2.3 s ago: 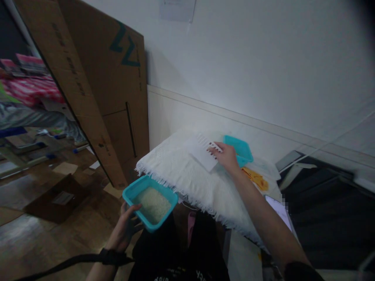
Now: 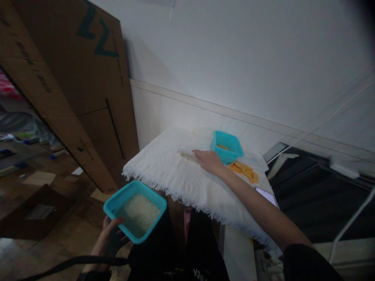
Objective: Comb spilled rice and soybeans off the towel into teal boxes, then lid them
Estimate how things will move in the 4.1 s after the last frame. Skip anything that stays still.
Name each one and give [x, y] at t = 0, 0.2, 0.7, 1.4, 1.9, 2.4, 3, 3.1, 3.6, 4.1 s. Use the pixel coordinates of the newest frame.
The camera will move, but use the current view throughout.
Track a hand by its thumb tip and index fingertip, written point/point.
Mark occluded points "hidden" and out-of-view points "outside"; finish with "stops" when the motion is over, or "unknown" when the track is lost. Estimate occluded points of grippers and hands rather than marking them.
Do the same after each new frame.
white plastic comb scraper: [187, 154] [195, 148] [186, 152] [207, 158] [195, 153] [208, 156] [204, 152] stops
right hand: [198, 156]/[192, 152] [200, 146]/[196, 141] [193, 149]/[190, 147] [214, 155]/[210, 152] [201, 150]/[198, 148] [214, 152]/[211, 150] [210, 147]/[206, 146] stops

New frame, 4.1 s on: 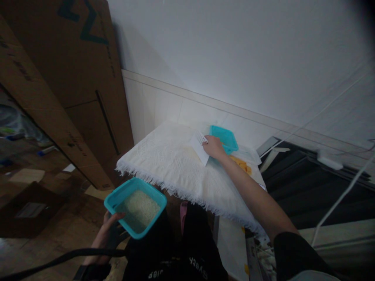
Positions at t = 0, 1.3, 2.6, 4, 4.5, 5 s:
teal box of rice: [136, 208] [140, 208] [146, 211] [150, 210] [152, 208] [154, 209]
white plastic comb scraper: [200, 148] [184, 145] [182, 148] [183, 155] [169, 163] [199, 168]
left hand: [128, 212]/[120, 205] [130, 212]/[122, 206] [136, 212]/[129, 206] [140, 211]/[131, 204] [143, 208]/[129, 203] [145, 209]/[131, 203]
right hand: [204, 143]/[202, 143] [188, 144]/[185, 139] [189, 148]/[184, 142] [189, 164]/[186, 157] [174, 167]/[169, 159] [205, 162]/[205, 158]

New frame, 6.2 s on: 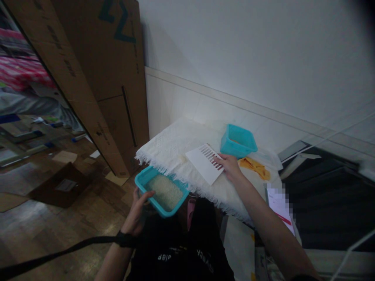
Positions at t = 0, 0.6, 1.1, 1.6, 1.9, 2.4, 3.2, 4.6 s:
white plastic comb scraper: [205, 163] [197, 167] [193, 158] [188, 162] [189, 167] [214, 139] [197, 142] [201, 146]
right hand: [211, 157]/[211, 156] [204, 161]/[203, 159] [198, 151]/[198, 150] [193, 155]/[192, 153] [196, 157]/[195, 155] [220, 139]/[218, 136] [202, 148]/[201, 146] [208, 153]/[207, 149]

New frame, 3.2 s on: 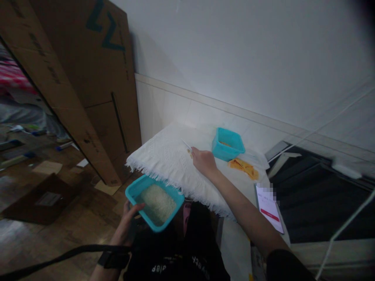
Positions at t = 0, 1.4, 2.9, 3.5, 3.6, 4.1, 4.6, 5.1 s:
white plastic comb scraper: [188, 147] [193, 150] [203, 159] [204, 162] [207, 162] stops
right hand: [194, 153]/[192, 150] [200, 157]/[198, 153] [208, 153]/[210, 153] [210, 156]/[210, 158] [213, 156]/[213, 158] [212, 156]/[213, 157] [213, 157]/[213, 157] [214, 158]/[214, 158]

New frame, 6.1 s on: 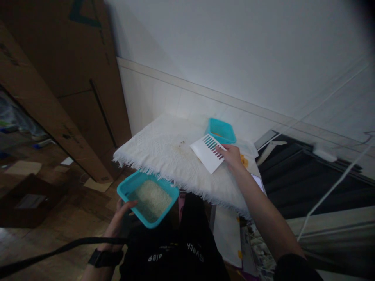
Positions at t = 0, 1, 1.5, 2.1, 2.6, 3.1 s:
white plastic comb scraper: [209, 153] [205, 146] [209, 152] [211, 150] [200, 148] [196, 146]
right hand: [214, 146]/[214, 147] [211, 141]/[210, 141] [215, 146]/[214, 145] [217, 146]/[215, 144] [206, 145]/[203, 140] [202, 140]/[198, 138]

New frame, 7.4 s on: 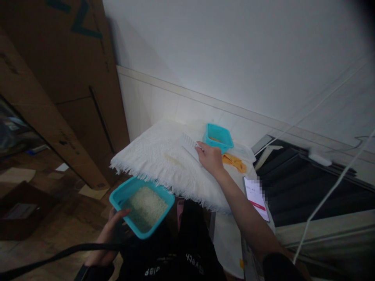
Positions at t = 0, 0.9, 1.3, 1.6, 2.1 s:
white plastic comb scraper: [191, 147] [167, 155] [175, 158] [176, 160] [165, 153]
right hand: [196, 149]/[193, 145] [176, 157]/[169, 154] [185, 159]/[178, 156] [186, 168]/[180, 163] [174, 154]/[167, 151]

